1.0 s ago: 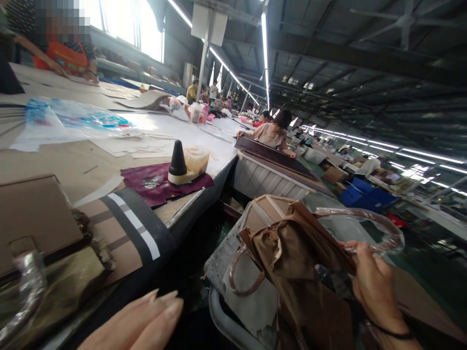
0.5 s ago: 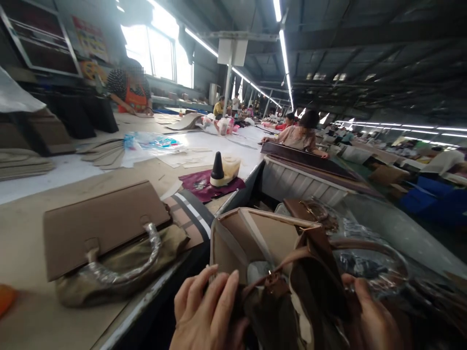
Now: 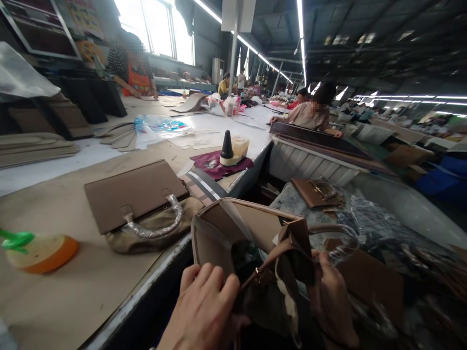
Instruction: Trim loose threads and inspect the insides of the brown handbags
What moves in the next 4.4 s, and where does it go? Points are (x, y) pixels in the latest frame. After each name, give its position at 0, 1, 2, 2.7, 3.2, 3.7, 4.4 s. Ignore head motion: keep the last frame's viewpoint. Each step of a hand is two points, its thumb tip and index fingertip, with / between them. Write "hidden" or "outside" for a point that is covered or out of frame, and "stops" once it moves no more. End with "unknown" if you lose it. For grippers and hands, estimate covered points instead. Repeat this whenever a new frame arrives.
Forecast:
brown handbag with olive lining: (259, 267) (243, 281) (239, 285) (244, 282) (248, 279) (246, 295) (228, 278)
left hand: (240, 316)/(234, 302) (253, 312)/(250, 319) (173, 268)/(181, 267) (231, 269)/(232, 244) (238, 264)/(227, 272) (242, 256)/(232, 263) (220, 258)/(217, 271)
right hand: (314, 254)/(302, 259) (295, 256)/(288, 261) (292, 278)/(281, 282) (288, 275)/(276, 282) unknown

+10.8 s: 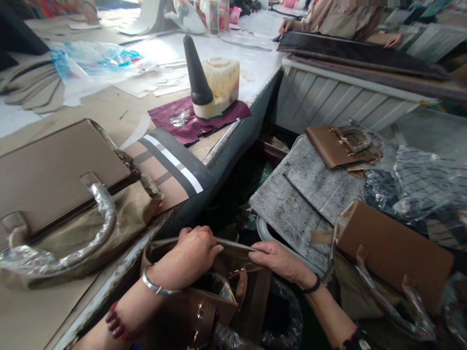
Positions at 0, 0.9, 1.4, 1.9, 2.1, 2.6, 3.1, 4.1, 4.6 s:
brown handbag with olive lining: (210, 297) (207, 301) (207, 303) (207, 300) (207, 298) (208, 304) (209, 309) (205, 304) (204, 302)
right hand: (246, 259)/(243, 268) (245, 262)/(242, 269) (243, 260)/(243, 270) (245, 261)/(246, 271) (245, 262)/(244, 270) (248, 267)/(243, 273) (248, 267)/(243, 272) (230, 255)/(238, 263) (219, 252)/(222, 260)

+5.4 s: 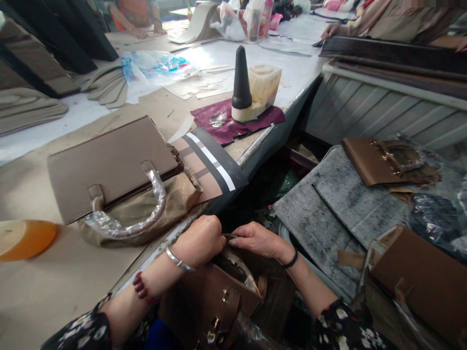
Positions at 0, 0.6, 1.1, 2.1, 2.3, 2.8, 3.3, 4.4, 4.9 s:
brown handbag with olive lining: (228, 294) (227, 294) (226, 299) (271, 297) (272, 298) (263, 283) (257, 292) outside (228, 304)
left hand: (218, 240)/(212, 249) (218, 241)/(213, 250) (217, 244)/(210, 252) (274, 313)/(244, 254) (258, 285)/(241, 243) (228, 258)/(232, 232) (238, 258)/(259, 232) (223, 331)/(253, 300) (226, 279)/(235, 265)
right hand: (227, 247)/(230, 255) (225, 246)/(231, 254) (226, 246)/(232, 256) (275, 241)/(287, 257) (275, 237)/(287, 254) (291, 239)/(281, 232) (303, 277)/(309, 246) (282, 332)/(273, 293) (235, 273)/(237, 281)

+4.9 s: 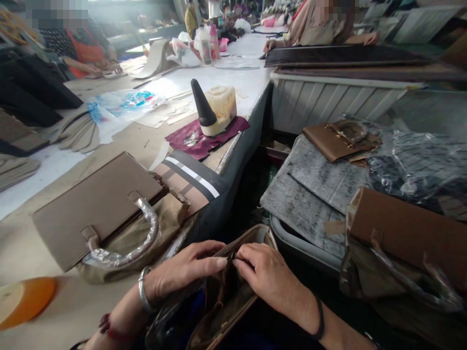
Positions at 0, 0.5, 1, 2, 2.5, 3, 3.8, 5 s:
brown handbag with olive lining: (230, 292) (222, 281) (219, 279) (217, 285) (219, 287) (219, 292) (218, 295) (223, 299)
left hand: (222, 269)/(230, 258) (216, 259)/(222, 255) (212, 255)/(219, 255) (210, 258)/(217, 256) (211, 257)/(215, 260) (209, 261)/(212, 263) (207, 264)/(211, 265) (223, 268)/(225, 272)
right hand: (232, 266)/(235, 272) (230, 253)/(235, 262) (222, 246)/(228, 252) (221, 245)/(226, 251) (223, 247)/(228, 250) (225, 247)/(230, 250) (224, 249)/(226, 236) (234, 257)/(236, 246)

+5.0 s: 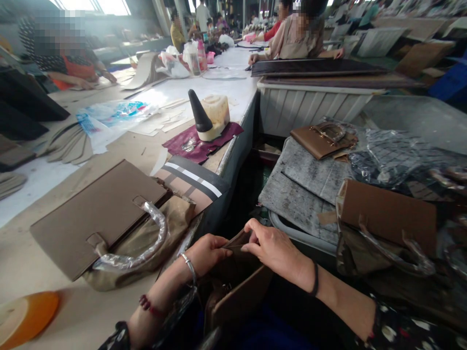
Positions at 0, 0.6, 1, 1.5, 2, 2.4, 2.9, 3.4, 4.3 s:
brown handbag with olive lining: (235, 288) (232, 285) (230, 282) (229, 283) (229, 286) (227, 293) (241, 290) (246, 303) (250, 291)
left hand: (233, 259)/(233, 264) (229, 262)/(230, 264) (227, 262)/(229, 262) (225, 265)/(228, 265) (228, 266)/(231, 267) (234, 258)/(236, 257) (234, 254)/(240, 258) (234, 260)/(243, 258) (224, 254)/(231, 255)
right hand: (241, 249)/(241, 238) (238, 240)/(241, 241) (235, 239)/(238, 233) (233, 239)/(228, 233) (234, 239)/(232, 236) (235, 241)/(235, 241) (253, 270)/(252, 229) (275, 292)/(255, 252) (279, 259)/(266, 253)

